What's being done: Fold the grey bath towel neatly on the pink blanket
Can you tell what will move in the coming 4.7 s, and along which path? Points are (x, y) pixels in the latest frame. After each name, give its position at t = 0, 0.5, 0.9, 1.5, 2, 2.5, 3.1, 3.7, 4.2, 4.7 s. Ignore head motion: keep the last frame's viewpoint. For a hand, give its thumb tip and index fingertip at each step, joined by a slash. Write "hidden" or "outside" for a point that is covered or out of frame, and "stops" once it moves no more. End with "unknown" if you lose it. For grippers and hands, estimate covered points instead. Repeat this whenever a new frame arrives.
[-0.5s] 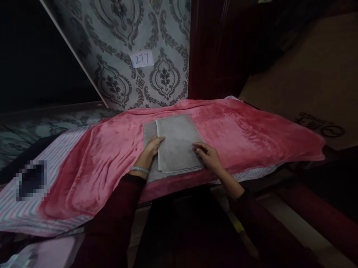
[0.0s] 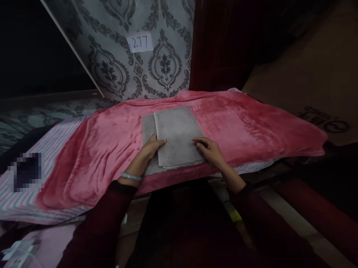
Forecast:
left hand: (168, 142)/(166, 130) (164, 150)/(158, 135) (169, 129)/(174, 123) (172, 120)/(169, 113) (177, 112)/(180, 108) (182, 118)/(185, 115) (169, 118)/(172, 113) (162, 122)/(165, 118) (181, 114)/(184, 111) (188, 120)/(191, 116)
right hand: (196, 144)/(192, 141) (171, 146)/(166, 135) (165, 165)/(157, 151) (165, 165)/(155, 154) (176, 141)/(169, 133) (179, 149)/(170, 139) (174, 156)/(164, 145) (168, 175)/(156, 164) (184, 148)/(176, 137) (187, 162)/(178, 148)

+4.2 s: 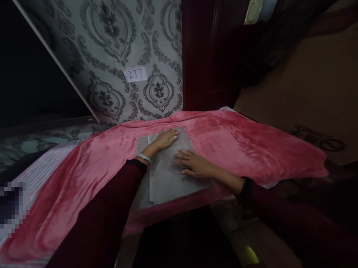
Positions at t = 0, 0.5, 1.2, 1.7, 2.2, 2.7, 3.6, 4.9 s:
grey bath towel: (169, 165) (169, 165) (169, 165) (169, 165) (167, 167) (166, 168) (162, 155) (155, 176)
left hand: (175, 137)/(178, 133) (183, 142)/(186, 137) (175, 182)/(178, 169) (173, 198)/(178, 181) (176, 194)/(179, 180) (178, 187)/(180, 184) (158, 146)/(163, 145) (130, 166)/(128, 166)
right hand: (178, 175)/(170, 163) (183, 192)/(172, 175) (190, 196)/(180, 180) (192, 190)/(182, 181) (191, 182)/(181, 178) (194, 187)/(182, 180) (188, 171)/(192, 163) (187, 157)/(185, 155)

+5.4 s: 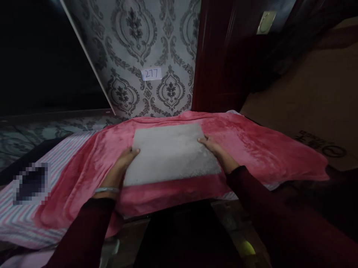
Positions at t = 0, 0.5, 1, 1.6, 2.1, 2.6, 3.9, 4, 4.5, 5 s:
left hand: (140, 150)/(138, 149) (144, 157)/(141, 154) (138, 154)/(134, 150) (170, 149)/(167, 141) (145, 146)/(141, 143) (172, 142)/(171, 138) (181, 171)/(177, 158) (175, 170)/(171, 157) (145, 171)/(141, 161) (170, 150)/(167, 142)
right hand: (197, 140)/(197, 137) (197, 153)/(195, 149) (200, 148)/(201, 141) (178, 148)/(179, 140) (178, 148)/(178, 140) (177, 141)/(176, 136) (185, 163)/(182, 154) (184, 163)/(182, 154) (184, 163)/(182, 154) (182, 142)/(182, 135)

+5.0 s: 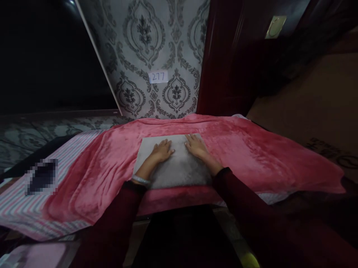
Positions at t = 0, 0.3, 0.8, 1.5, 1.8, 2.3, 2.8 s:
left hand: (173, 151)/(171, 143) (175, 151)/(174, 142) (181, 142)/(181, 137) (151, 143)/(149, 139) (156, 144)/(153, 141) (176, 164)/(176, 153) (183, 177)/(182, 162)
right hand: (185, 143)/(186, 136) (182, 149)/(182, 142) (184, 139)/(182, 136) (184, 141)/(182, 137) (183, 142)/(182, 137) (185, 155)/(184, 146) (186, 164)/(184, 154)

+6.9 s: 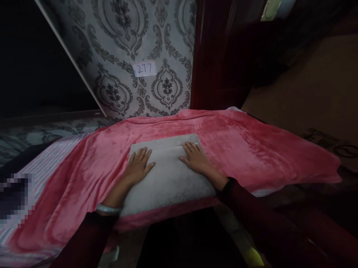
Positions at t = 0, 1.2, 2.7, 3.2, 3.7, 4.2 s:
left hand: (153, 163)/(151, 151) (141, 147)/(139, 151) (153, 159)/(149, 149) (155, 174)/(153, 160) (151, 179)/(146, 167) (206, 183)/(200, 166)
right hand: (180, 157)/(183, 145) (191, 140)/(192, 143) (177, 160)/(176, 149) (188, 166)/(186, 155) (206, 164)/(200, 153) (221, 155)/(208, 145)

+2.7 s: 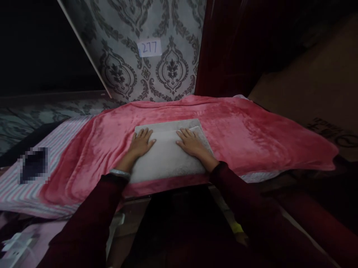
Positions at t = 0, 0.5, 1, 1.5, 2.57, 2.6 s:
left hand: (154, 140)/(151, 131) (156, 152)/(154, 140) (152, 156)/(147, 146) (201, 162)/(198, 148) (182, 143)/(182, 132) (184, 142)/(184, 132)
right hand: (177, 142)/(177, 132) (187, 148)/(186, 138) (203, 145)/(199, 136) (219, 137)/(207, 129) (203, 116)/(196, 112) (202, 117)/(196, 113)

